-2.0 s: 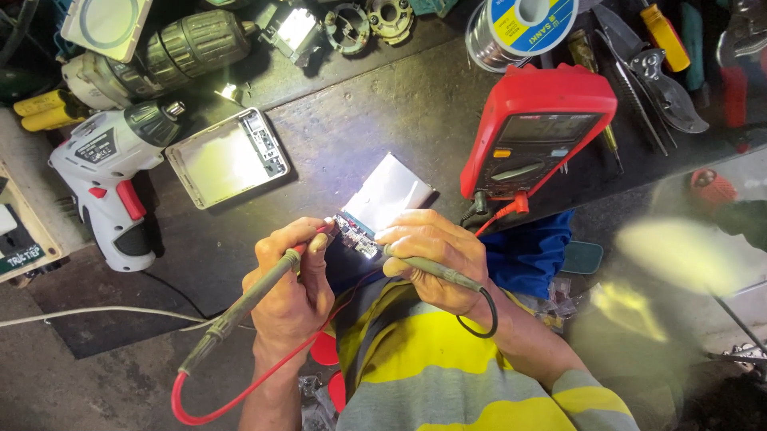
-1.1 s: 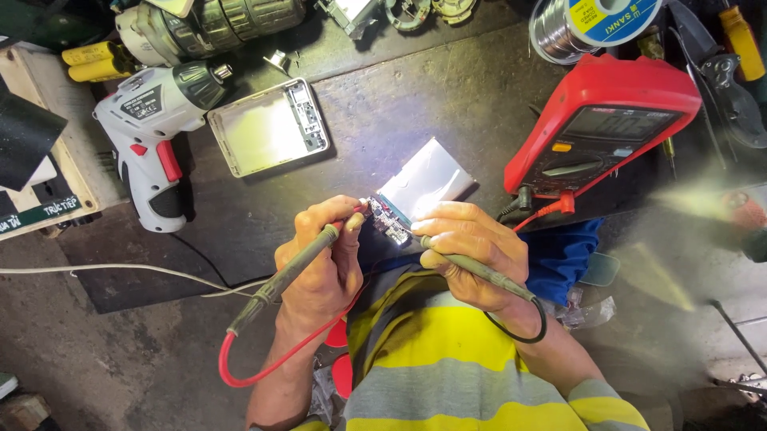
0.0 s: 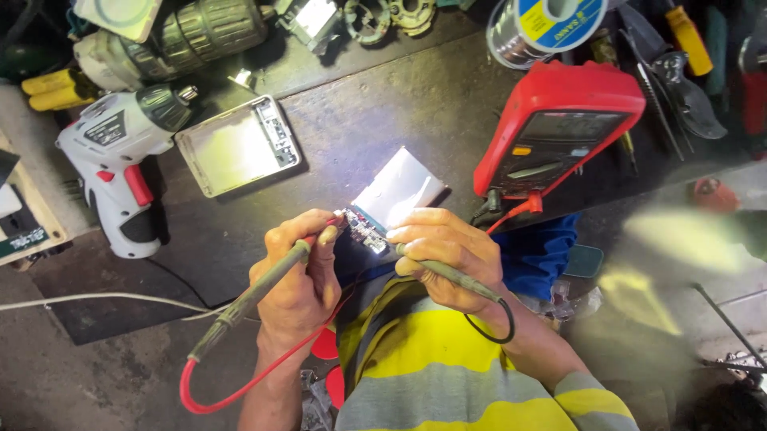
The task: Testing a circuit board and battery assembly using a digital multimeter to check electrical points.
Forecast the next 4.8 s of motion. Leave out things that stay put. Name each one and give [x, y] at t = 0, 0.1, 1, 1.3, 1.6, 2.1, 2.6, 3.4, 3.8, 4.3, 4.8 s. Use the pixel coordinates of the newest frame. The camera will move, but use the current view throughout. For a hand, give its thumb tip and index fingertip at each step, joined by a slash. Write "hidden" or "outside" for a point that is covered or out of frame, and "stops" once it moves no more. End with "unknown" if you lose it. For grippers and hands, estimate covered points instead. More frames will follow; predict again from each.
multimeter probe with black lead: [448, 273] [445, 271] [445, 271] [446, 272] [445, 271] [443, 272] [442, 272] [467, 283] [465, 289] [455, 297] [454, 297]
right hand: [392, 266]/[400, 255] [398, 264]/[409, 252] [393, 264]/[399, 256] [393, 262]/[397, 256] [393, 261]/[397, 253] [398, 260]/[408, 252] [396, 259]/[408, 252] [416, 281]/[422, 269] [417, 276]/[429, 273] [404, 278]/[415, 279] [398, 278]/[412, 281]

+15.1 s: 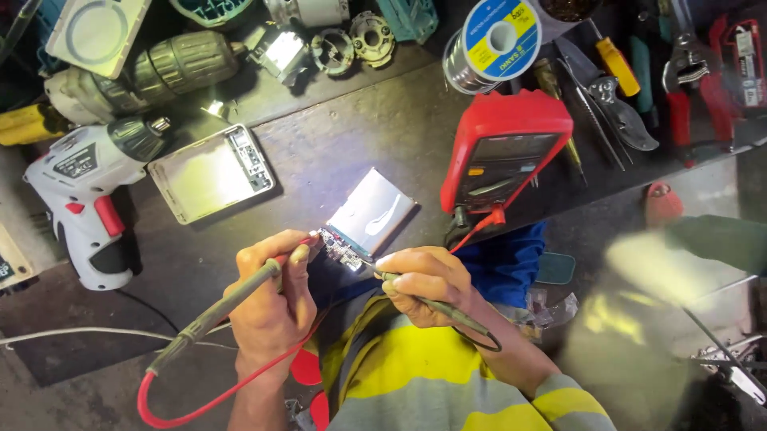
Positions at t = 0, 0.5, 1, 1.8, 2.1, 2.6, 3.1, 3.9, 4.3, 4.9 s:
multimeter probe with red lead: [230, 302] [236, 301] [241, 298] [241, 301] [231, 313] [240, 329] [254, 329] [246, 320] [238, 315] [238, 315]
left hand: [297, 256]/[297, 238] [297, 252]/[298, 241] [296, 255]/[295, 242] [297, 254]/[293, 239] [293, 256]/[289, 245] [293, 264]/[287, 258] [297, 262]/[295, 258] [298, 261]/[296, 250] stops

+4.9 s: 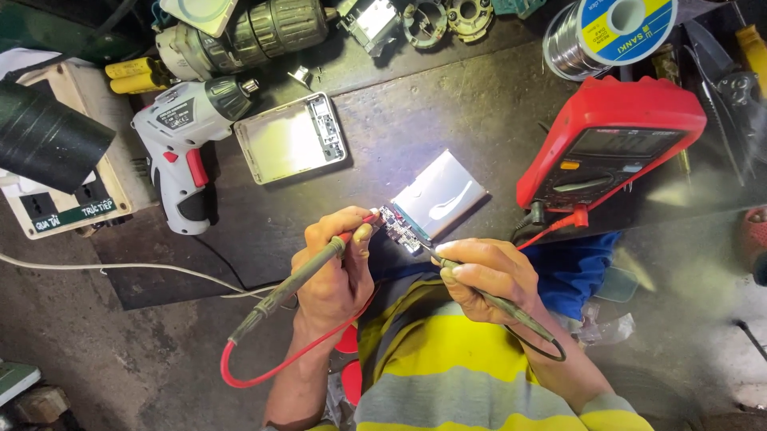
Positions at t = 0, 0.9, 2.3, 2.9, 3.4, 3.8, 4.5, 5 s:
multimeter probe with red lead: [300, 277] [307, 272] [301, 265] [316, 263] stops

